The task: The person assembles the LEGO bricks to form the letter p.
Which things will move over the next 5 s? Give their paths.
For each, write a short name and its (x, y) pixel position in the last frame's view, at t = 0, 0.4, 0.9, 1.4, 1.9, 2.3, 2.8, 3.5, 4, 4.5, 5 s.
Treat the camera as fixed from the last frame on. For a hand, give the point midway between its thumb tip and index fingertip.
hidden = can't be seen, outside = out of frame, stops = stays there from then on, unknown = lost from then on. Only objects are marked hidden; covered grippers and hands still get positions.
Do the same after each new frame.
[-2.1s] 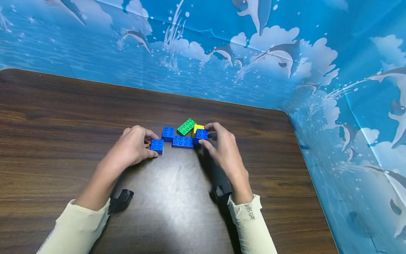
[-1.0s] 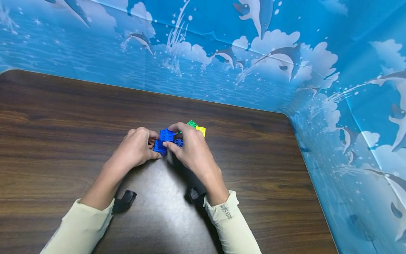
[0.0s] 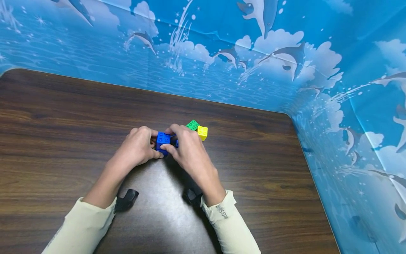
long blue brick: (177, 144) (177, 144) (177, 144) (177, 144) (177, 144) (177, 144) (188, 142) (187, 142) (187, 142) (194, 137) (199, 132)
right hand: (159, 140) (159, 143) (159, 143) (158, 143) (168, 132) (184, 136) (184, 141) (184, 144) (184, 144) (188, 138) (193, 135)

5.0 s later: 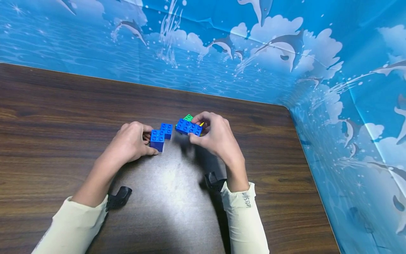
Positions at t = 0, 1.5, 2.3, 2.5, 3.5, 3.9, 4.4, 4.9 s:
small blue square brick: (157, 138) (157, 144) (157, 144) (159, 143) (162, 145) stops
long blue brick: (189, 128) (164, 133) stops
left hand: (152, 143) (153, 144) (153, 142) (155, 139) (157, 137) stops
right hand: (188, 131) (162, 134) (162, 135) (162, 135) (162, 135) (162, 135) (173, 128) (190, 121)

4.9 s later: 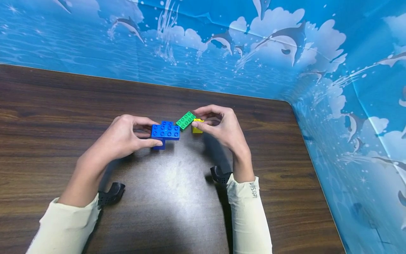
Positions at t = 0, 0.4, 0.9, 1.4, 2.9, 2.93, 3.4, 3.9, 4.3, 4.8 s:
yellow square brick: (197, 126) (197, 126) (198, 125) (198, 125) (189, 115) (188, 114) (169, 117) (161, 123) (159, 127) (158, 127)
right hand: (190, 119) (194, 120) (193, 124) (193, 124) (185, 112) (184, 112) (165, 113) (155, 121) (152, 124) (153, 126)

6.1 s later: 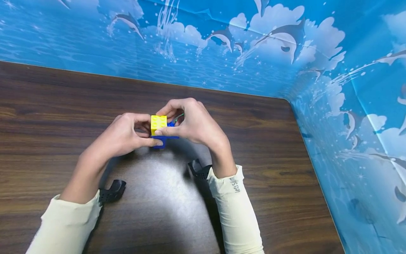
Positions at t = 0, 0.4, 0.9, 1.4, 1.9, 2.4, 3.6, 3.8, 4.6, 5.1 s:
yellow square brick: (159, 125) (153, 126) (150, 125) (155, 127) stops
small blue square brick: (168, 122) (168, 122) (168, 122) (168, 122) (170, 122) (169, 119) (180, 118) (180, 121) (179, 126) (179, 127)
right hand: (154, 125) (157, 113) (165, 116) (167, 124) (167, 126) (168, 121) (176, 118) (176, 122) (176, 127) (175, 127)

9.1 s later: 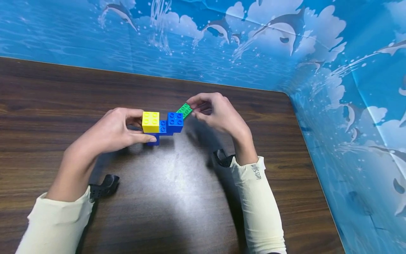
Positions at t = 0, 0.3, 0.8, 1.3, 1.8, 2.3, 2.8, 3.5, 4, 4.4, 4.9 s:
long green brick: (184, 111) (184, 111) (184, 111) (182, 112) (185, 109) (188, 103) (181, 100) (163, 107) (159, 110) (160, 113) (160, 116)
right hand: (186, 110) (185, 108) (179, 112) (181, 113) (186, 110) (189, 105) (182, 102) (167, 109) (162, 112) (163, 116) (163, 117)

